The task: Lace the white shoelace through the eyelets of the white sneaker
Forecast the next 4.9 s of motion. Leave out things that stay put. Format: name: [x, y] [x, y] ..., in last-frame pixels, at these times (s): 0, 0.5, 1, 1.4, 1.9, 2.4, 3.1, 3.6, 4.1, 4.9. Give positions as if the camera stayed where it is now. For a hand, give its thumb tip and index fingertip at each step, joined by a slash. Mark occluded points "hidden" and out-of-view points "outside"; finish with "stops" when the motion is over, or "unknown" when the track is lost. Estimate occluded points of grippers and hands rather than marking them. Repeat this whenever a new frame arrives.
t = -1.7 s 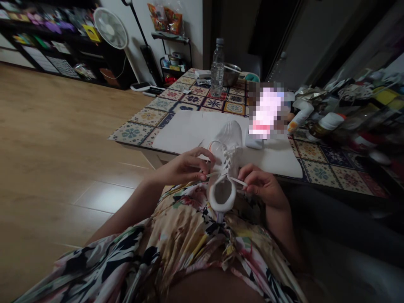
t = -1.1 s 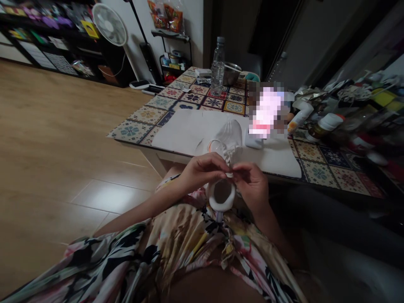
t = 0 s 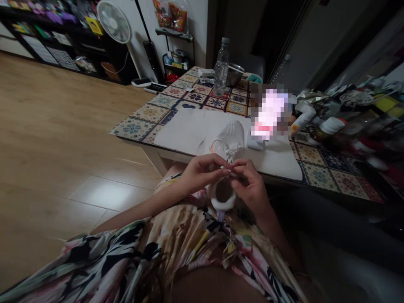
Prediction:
white shoelace: [230, 167] [229, 169] [226, 173] [227, 172] [229, 179] [228, 180] [229, 173] [231, 183] [237, 181] [235, 178]
left hand: [228, 174]/[229, 172] [228, 169]/[228, 168] [228, 155]/[222, 147] [222, 167]/[219, 166] [226, 183]/[228, 178] [228, 179]/[226, 181] [180, 146]/[183, 158] [235, 193]/[239, 185] [233, 201]/[235, 202] [218, 160]/[210, 163]
right hand: [229, 177]/[227, 175] [232, 179]/[227, 181] [228, 191]/[227, 196] [230, 186]/[231, 189] [234, 181]/[231, 176] [233, 180]/[229, 180] [300, 180]/[285, 187] [235, 193]/[231, 193] [242, 189]/[246, 187] [255, 192]/[253, 193]

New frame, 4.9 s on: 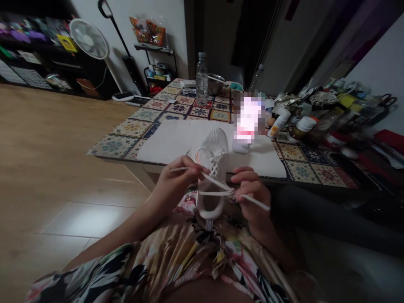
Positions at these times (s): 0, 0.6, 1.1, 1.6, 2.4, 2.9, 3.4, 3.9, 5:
white shoelace: [220, 185] [212, 180] [214, 180] [216, 174] [218, 173] [215, 174] [215, 175] [212, 181] [214, 189]
left hand: [202, 169]/[194, 174] [188, 163]/[189, 166] [193, 186]/[192, 189] [214, 182]/[213, 183] [217, 184]/[212, 181] [213, 183]/[210, 182] [215, 182]/[211, 179] [211, 169]/[207, 161] [211, 191]/[211, 191]
right hand: [239, 196]/[237, 198] [239, 182]/[240, 192] [233, 197]/[233, 198] [219, 177]/[217, 176] [219, 170]/[222, 172] [217, 183]/[215, 184] [216, 185]/[215, 182] [214, 198]/[215, 202] [219, 189]/[211, 186]

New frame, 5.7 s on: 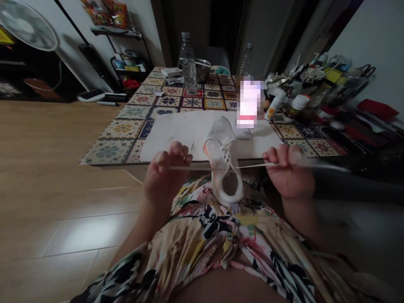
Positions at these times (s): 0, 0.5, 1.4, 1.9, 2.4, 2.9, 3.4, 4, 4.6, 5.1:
white shoelace: [227, 167] [232, 182] [227, 180] [233, 174] [229, 167] [227, 166] [230, 165] [230, 160] stops
left hand: [167, 167]/[171, 176] [240, 189]/[238, 179] [231, 188]/[231, 190] [214, 161]/[208, 168] [188, 146]/[181, 154] [214, 175]/[212, 177] [222, 164]/[219, 173] [230, 168]/[228, 170] [233, 168]/[229, 167] [229, 168]/[226, 167]
right hand: [296, 158]/[288, 168] [239, 187]/[237, 189] [239, 187]/[236, 189] [251, 181]/[250, 183] [270, 167]/[267, 172] [240, 179]/[241, 179] [249, 165]/[246, 168] [232, 165]/[232, 164] [233, 167]/[233, 167] [232, 167]/[230, 165]

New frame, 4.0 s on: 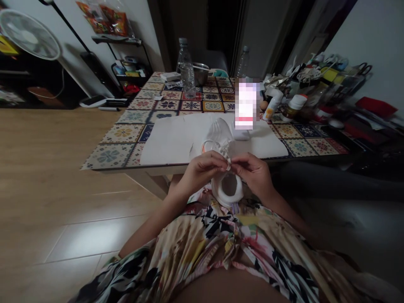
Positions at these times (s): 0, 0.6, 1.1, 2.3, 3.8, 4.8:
white shoelace: [229, 162] [229, 164] [227, 162] [227, 165] [228, 168] [229, 171]
left hand: [228, 170]/[226, 172] [231, 169]/[228, 168] [228, 170]/[224, 168] [220, 156]/[219, 153] [226, 178]/[227, 169] [224, 177]/[227, 173]
right hand: [231, 166]/[231, 165] [231, 168]/[232, 168] [231, 168]/[228, 166] [232, 182]/[234, 183] [237, 174]/[236, 181] [235, 172]/[232, 172]

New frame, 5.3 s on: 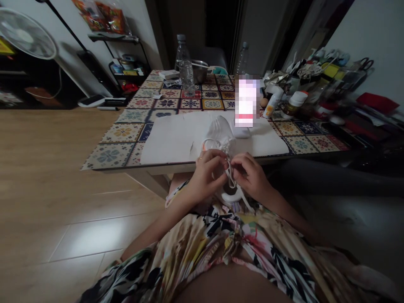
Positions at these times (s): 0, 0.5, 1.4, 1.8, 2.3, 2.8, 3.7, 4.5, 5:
white shoelace: [229, 171] [227, 164] [237, 179] [237, 179] [233, 179] [232, 156] [228, 168] [230, 159] [231, 161]
left hand: [226, 173]/[227, 171] [213, 170]/[214, 180] [235, 187]/[236, 188] [235, 193]/[237, 196] [231, 185]/[228, 186] [199, 150]/[194, 157] [214, 175]/[212, 179] [228, 167]/[228, 167] [230, 166]/[230, 166]
right hand: [233, 170]/[231, 170] [240, 168]/[238, 173] [237, 191]/[235, 192] [245, 181]/[247, 186] [238, 188]/[234, 188] [278, 150]/[273, 160] [241, 173]/[240, 172] [235, 161]/[233, 160] [227, 167]/[230, 165]

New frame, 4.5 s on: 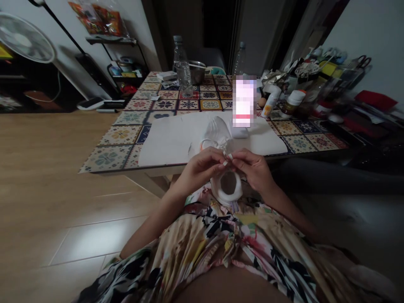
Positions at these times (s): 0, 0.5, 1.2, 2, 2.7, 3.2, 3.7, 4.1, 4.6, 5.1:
white shoelace: [228, 159] [229, 162] [229, 162] [225, 157] [227, 163] [228, 167] [225, 166] [226, 166] [224, 167] [239, 166]
left hand: [226, 167]/[226, 168] [228, 166]/[228, 167] [226, 166]/[224, 161] [226, 166]/[225, 165] [226, 165]/[228, 166] [223, 161]/[222, 159] [221, 153]/[219, 153] [218, 153]/[217, 148] [226, 174]/[222, 170] [226, 174]/[226, 169]
right hand: [233, 162]/[231, 161] [225, 168]/[228, 166] [230, 163]/[231, 164] [230, 165]/[226, 160] [228, 169]/[227, 167] [234, 178]/[236, 179] [232, 187]/[236, 189] [235, 177]/[234, 180] [227, 162]/[226, 169] [278, 163]/[273, 166]

